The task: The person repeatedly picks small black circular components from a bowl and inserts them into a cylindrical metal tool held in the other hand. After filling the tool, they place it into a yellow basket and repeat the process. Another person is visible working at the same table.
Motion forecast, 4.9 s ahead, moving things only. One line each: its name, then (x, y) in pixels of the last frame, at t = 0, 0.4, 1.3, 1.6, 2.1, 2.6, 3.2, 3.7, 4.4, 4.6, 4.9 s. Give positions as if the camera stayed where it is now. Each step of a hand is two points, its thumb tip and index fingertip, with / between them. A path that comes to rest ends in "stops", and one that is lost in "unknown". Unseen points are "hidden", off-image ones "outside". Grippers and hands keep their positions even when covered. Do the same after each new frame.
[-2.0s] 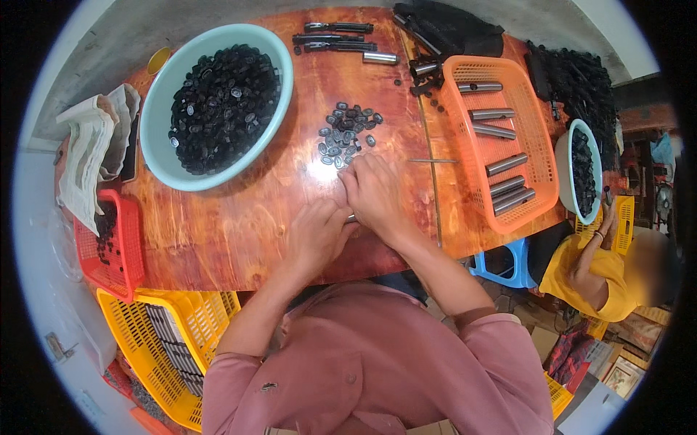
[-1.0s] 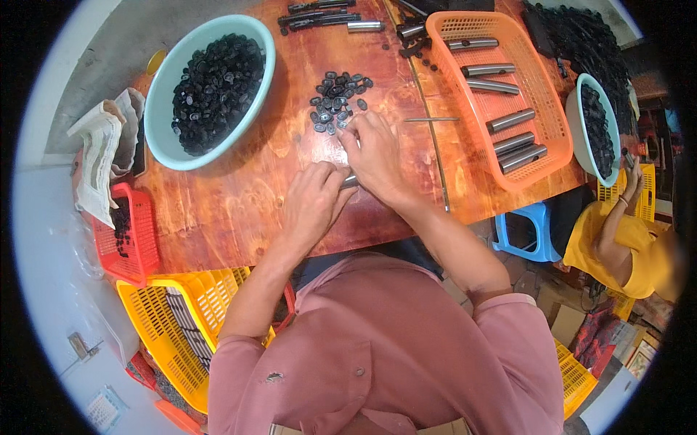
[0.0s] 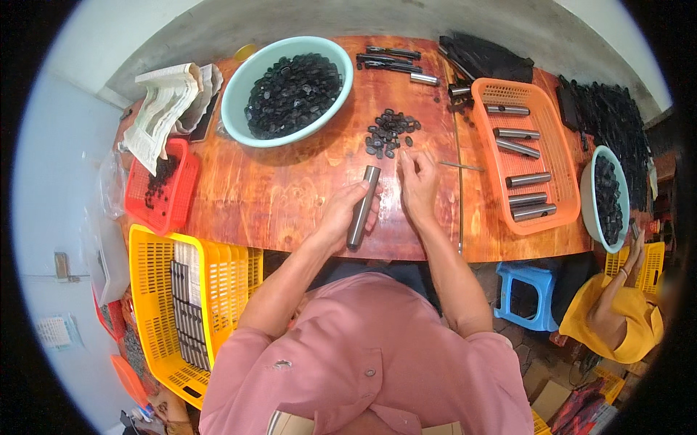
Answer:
left hand: (366, 182)/(381, 192) (368, 177)/(383, 189) (348, 177)/(369, 185) (349, 182)/(369, 193) (350, 184)/(367, 189) (363, 193)/(373, 185) (355, 182)/(374, 191) (359, 184)/(381, 189) (361, 183)/(376, 182) (365, 188)/(379, 185) (377, 198)/(374, 174)

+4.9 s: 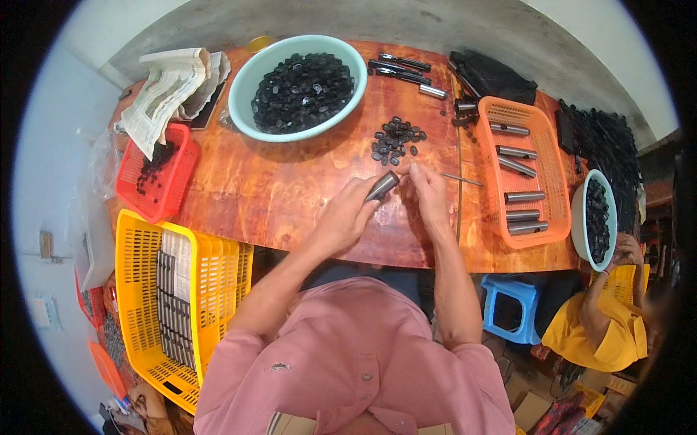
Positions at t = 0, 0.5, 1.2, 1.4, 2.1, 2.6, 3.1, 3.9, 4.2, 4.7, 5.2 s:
gray metal cylinder with side hole: (368, 199) (381, 193) (379, 203) (380, 203) (380, 205) (359, 187) (352, 188) (359, 190) stops
small black oval button: (414, 150) (414, 150) (414, 150) (414, 150) (414, 150) (414, 150) (414, 150) (408, 151) (410, 167) (415, 161) (407, 168)
left hand: (378, 203)/(377, 179) (384, 203)/(389, 185) (383, 215)/(387, 198) (384, 214)/(387, 198) (382, 214)/(382, 198) (362, 171)/(373, 176) (347, 170)/(361, 171) (353, 171)/(367, 175) (355, 172)/(369, 175) stops
right hand: (407, 166)/(399, 176) (409, 190)/(406, 184) (386, 169)/(396, 175) (390, 165)/(400, 170) (391, 168)/(401, 166) (414, 160)/(412, 171) (387, 195)/(388, 189) (414, 153)/(413, 145) (416, 164)/(416, 161) (428, 162)/(432, 158) (412, 172)/(413, 162)

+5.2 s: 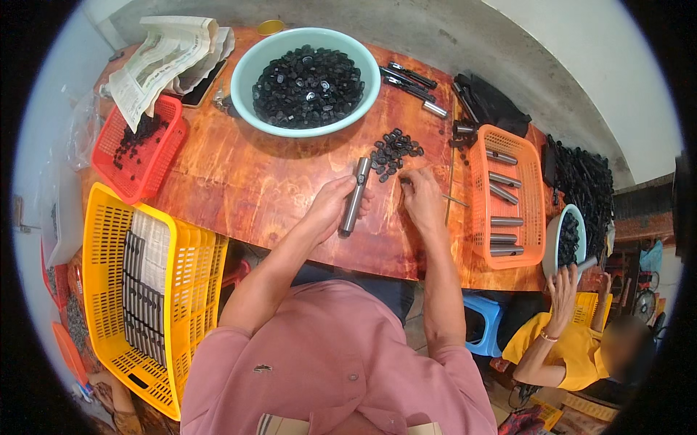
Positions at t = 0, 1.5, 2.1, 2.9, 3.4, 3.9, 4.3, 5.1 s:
gray metal cylinder with side hole: (355, 196) (360, 209) (367, 227) (368, 227) (366, 226) (362, 225) (356, 222) (358, 221)
thin metal pick tool: (453, 200) (452, 203) (413, 220) (408, 225) (408, 226) (417, 215) (432, 205) (456, 188)
left hand: (352, 178)/(366, 183) (355, 190)/(369, 189) (365, 205)/(382, 210) (369, 207)/(383, 214) (368, 207)/(381, 209) (362, 204)/(375, 209) (350, 202)/(366, 204) (351, 203)/(367, 202)
right hand: (404, 185)/(406, 175) (456, 198)/(456, 188) (411, 217)/(406, 212) (402, 220)/(399, 218) (403, 220)/(399, 219) (412, 212)/(408, 208) (459, 189)/(458, 181) (407, 196)/(412, 185)

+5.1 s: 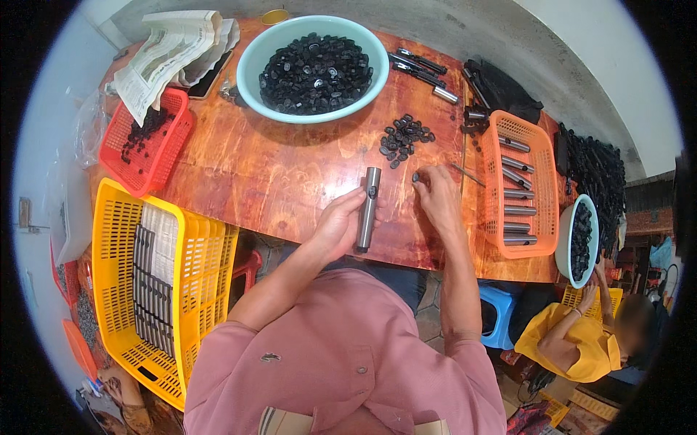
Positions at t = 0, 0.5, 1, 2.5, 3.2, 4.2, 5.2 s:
gray metal cylinder with side hole: (368, 209) (371, 209) (374, 213) (371, 220) (369, 225) (377, 219) (381, 190)
small black oval button: (415, 177) (416, 180) (382, 197) hidden hidden hidden hidden
left hand: (361, 190)/(378, 189) (366, 194)/(381, 189) (370, 196)/(384, 189) (368, 201)/(385, 206) (375, 201)/(382, 217) (386, 199)/(392, 217) (385, 200)/(391, 182)
right hand: (418, 183)/(423, 172) (416, 186)/(420, 175) (386, 204)/(388, 192) (386, 206)/(392, 191) (385, 195)/(383, 181) (398, 192)/(396, 176) (404, 197)/(402, 185)

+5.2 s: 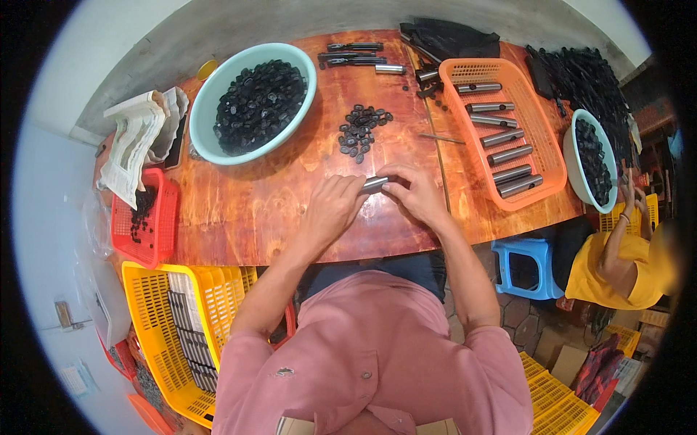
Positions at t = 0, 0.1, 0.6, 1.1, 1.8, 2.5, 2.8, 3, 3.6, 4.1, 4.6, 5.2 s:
gray metal cylinder with side hole: (359, 188) (361, 191) (366, 193) (367, 199) (365, 195) (363, 191) (352, 178) (349, 192) (348, 199) (352, 199) (349, 197) (345, 198)
left hand: (367, 196)/(365, 177) (368, 199)/(365, 180) (368, 205)/(368, 184) (368, 210)/(370, 188) (370, 204)/(370, 185) (368, 200)/(367, 183) (361, 175)/(357, 166) (343, 171)/(361, 175) (347, 174)/(362, 187) (349, 172)/(368, 184) (339, 167)/(364, 181) (347, 174)/(360, 183)
right hand: (387, 186)/(380, 175) (389, 189)/(383, 177) (379, 153)/(387, 157) (380, 158)/(386, 160) (379, 152)/(386, 153) (380, 146)/(388, 149) (395, 141)/(398, 147) (395, 141)/(398, 150) stops

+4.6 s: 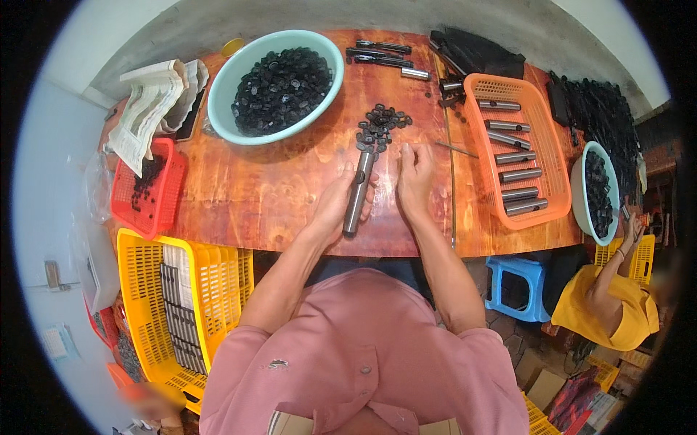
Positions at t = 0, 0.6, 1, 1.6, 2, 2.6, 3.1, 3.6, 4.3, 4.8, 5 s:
gray metal cylinder with side hole: (358, 194) (353, 194) (359, 187) (364, 188) (359, 195) (356, 202) (356, 203) (355, 201) (366, 202) (373, 197) (374, 193)
left hand: (353, 163)/(375, 180) (359, 171)/(370, 181) (356, 173)/(368, 167) (361, 177)/(368, 163) (354, 172)/(374, 176) (346, 173)/(369, 190) (345, 171)/(370, 186) (349, 174)/(371, 185) (365, 185)/(379, 187) (367, 190)/(376, 176) (365, 194)/(372, 176)
right hand: (405, 146)/(405, 154) (406, 146)/(406, 154) (382, 175)/(382, 163) (377, 178)/(378, 172) (390, 181)/(390, 175) (378, 199)/(378, 193) (380, 199)/(379, 194) (380, 200)/(379, 195) (380, 201)/(379, 196) (389, 198)/(383, 191) (382, 213)/(384, 191)

